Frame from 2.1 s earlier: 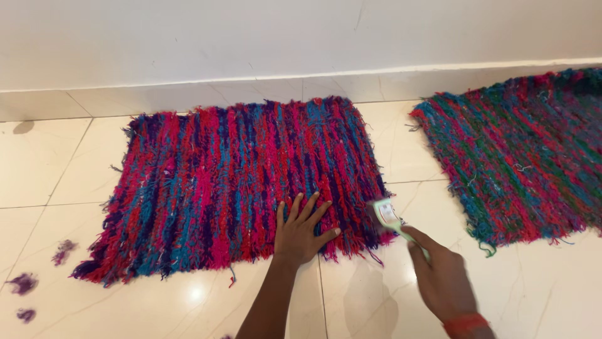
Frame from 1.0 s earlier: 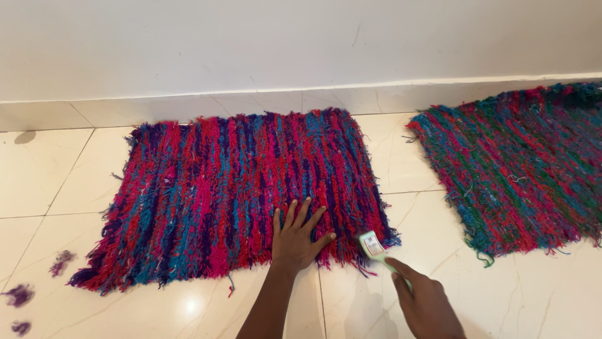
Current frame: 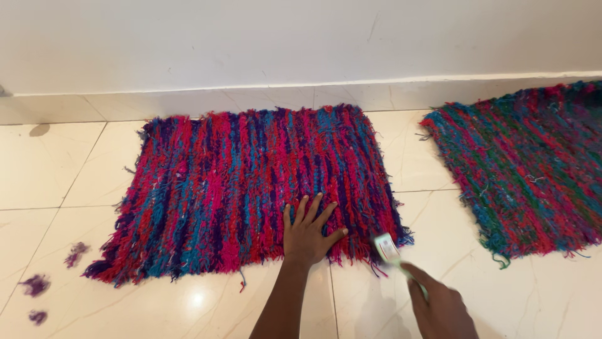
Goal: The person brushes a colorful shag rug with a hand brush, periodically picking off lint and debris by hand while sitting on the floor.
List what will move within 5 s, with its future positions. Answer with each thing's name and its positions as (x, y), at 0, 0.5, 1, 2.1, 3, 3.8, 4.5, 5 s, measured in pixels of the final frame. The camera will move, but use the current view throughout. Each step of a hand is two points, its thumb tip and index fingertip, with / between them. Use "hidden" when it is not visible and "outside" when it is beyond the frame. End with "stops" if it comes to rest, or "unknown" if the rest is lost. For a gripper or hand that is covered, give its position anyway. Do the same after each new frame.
pale green hand brush: (399, 265) (398, 251) (424, 285) (405, 244) (407, 281) (458, 280) (449, 289) (369, 231)
left hand: (348, 231)/(333, 202) (347, 233)/(333, 204) (347, 233)/(333, 204) (342, 228)/(334, 204) (341, 227)/(334, 204) (340, 228)/(333, 204) (341, 229)/(334, 206) (319, 234)/(312, 209)
right hand: (413, 283)/(407, 267) (409, 267)/(405, 249) (449, 305)/(440, 286) (424, 265)/(416, 248) (421, 295)/(414, 280) (492, 294)/(484, 281) (464, 296)/(456, 281) (376, 243)/(372, 229)

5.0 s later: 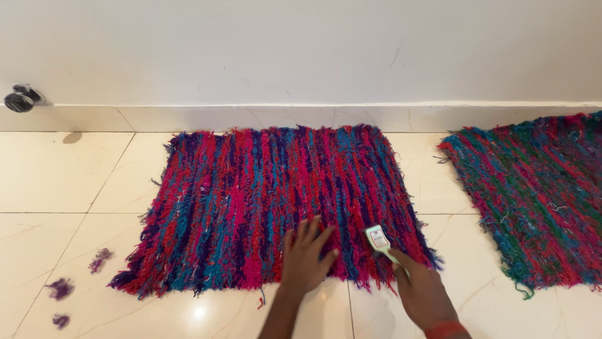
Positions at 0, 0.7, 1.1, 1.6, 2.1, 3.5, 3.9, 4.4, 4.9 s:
pale green hand brush: (388, 252) (583, 262) (458, 243) (370, 285) (324, 236) (311, 276) (309, 246) (305, 243) (322, 284)
left hand: (337, 252)/(330, 227) (334, 260)/(324, 229) (327, 250)/(317, 228) (302, 254)/(295, 228) (290, 260)/(289, 224) (283, 233)/(279, 219) (278, 231)/(277, 219) (269, 243)/(268, 221) (252, 259)/(233, 233)
right hand: (395, 265)/(391, 250) (439, 287)/(434, 269) (451, 275)/(446, 259) (382, 298)/(373, 280) (331, 245)/(327, 233) (318, 280)/(314, 267) (312, 256)/(310, 241) (313, 255)/(313, 241) (336, 288)/(328, 278)

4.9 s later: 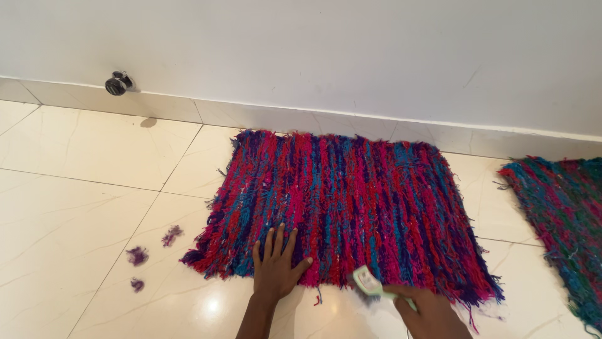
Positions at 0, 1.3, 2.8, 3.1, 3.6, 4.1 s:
pale green hand brush: (384, 293) (360, 284) (350, 196) (351, 220) (345, 204) (345, 178)
left hand: (311, 258)/(293, 230) (314, 260)/(292, 231) (328, 237)/(308, 209) (327, 239)/(308, 210) (320, 236)/(296, 193) (315, 240)/(291, 190)
right hand: (399, 299)/(389, 288) (372, 290)/(366, 274) (355, 202)/(351, 194) (356, 226)/(353, 219) (350, 208)/(349, 200) (350, 184)/(348, 178)

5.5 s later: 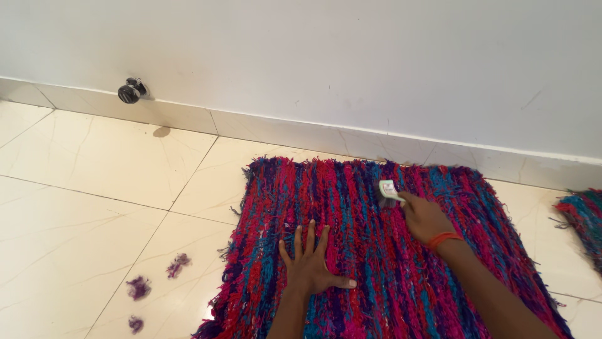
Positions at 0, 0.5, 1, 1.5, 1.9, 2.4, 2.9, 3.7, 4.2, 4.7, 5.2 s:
pale green hand brush: (397, 197) (427, 245) (420, 241) (407, 224) (416, 203) (443, 277) (436, 251) (461, 279) (463, 262) (456, 221) (499, 271)
right hand: (402, 202)/(400, 192) (440, 244)/(430, 235) (429, 244)/(422, 237) (413, 230)/(409, 223) (426, 206)/(419, 200) (459, 281)/(449, 275) (444, 257)/(438, 246) (483, 287)/(472, 277) (475, 271)/(468, 262) (463, 225)/(460, 215) (518, 280)/(506, 268)

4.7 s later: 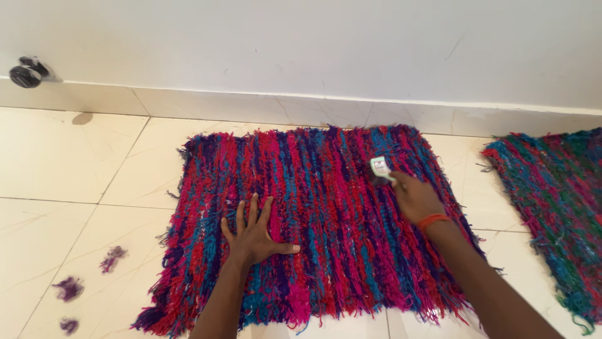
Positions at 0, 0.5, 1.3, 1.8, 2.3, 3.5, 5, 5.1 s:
pale green hand brush: (388, 177) (424, 217) (373, 175) (395, 257) (362, 245) (331, 209) (321, 234) (333, 263)
right hand: (394, 180)/(392, 171) (438, 222)/(431, 214) (379, 186)/(376, 171) (414, 263)/(405, 250) (373, 261)/(367, 245) (339, 223)/(335, 207) (330, 249)/(327, 233) (345, 279)/(338, 257)

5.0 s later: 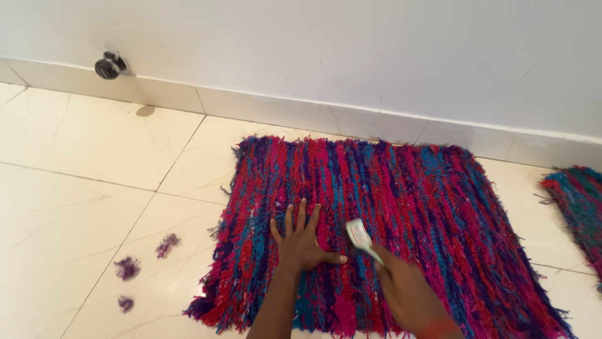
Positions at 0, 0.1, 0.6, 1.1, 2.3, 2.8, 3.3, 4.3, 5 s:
pale green hand brush: (370, 250) (380, 282) (351, 235) (356, 223) (304, 201) (297, 241) (310, 263) (318, 198) (281, 215)
left hand: (346, 266)/(316, 204) (346, 267)/(316, 204) (322, 225)/(315, 208) (316, 221)/(317, 207) (305, 199)/(314, 216) (292, 241)/(303, 258) (310, 258)/(320, 278) (318, 193)/(330, 207) (280, 211)/(292, 228)
right hand: (380, 267)/(376, 250) (393, 300)/(385, 276) (360, 248)/(355, 233) (360, 240)/(357, 224) (331, 232)/(356, 197) (330, 265)/(345, 210) (333, 274)/(343, 213) (334, 275)/(346, 213) unknown

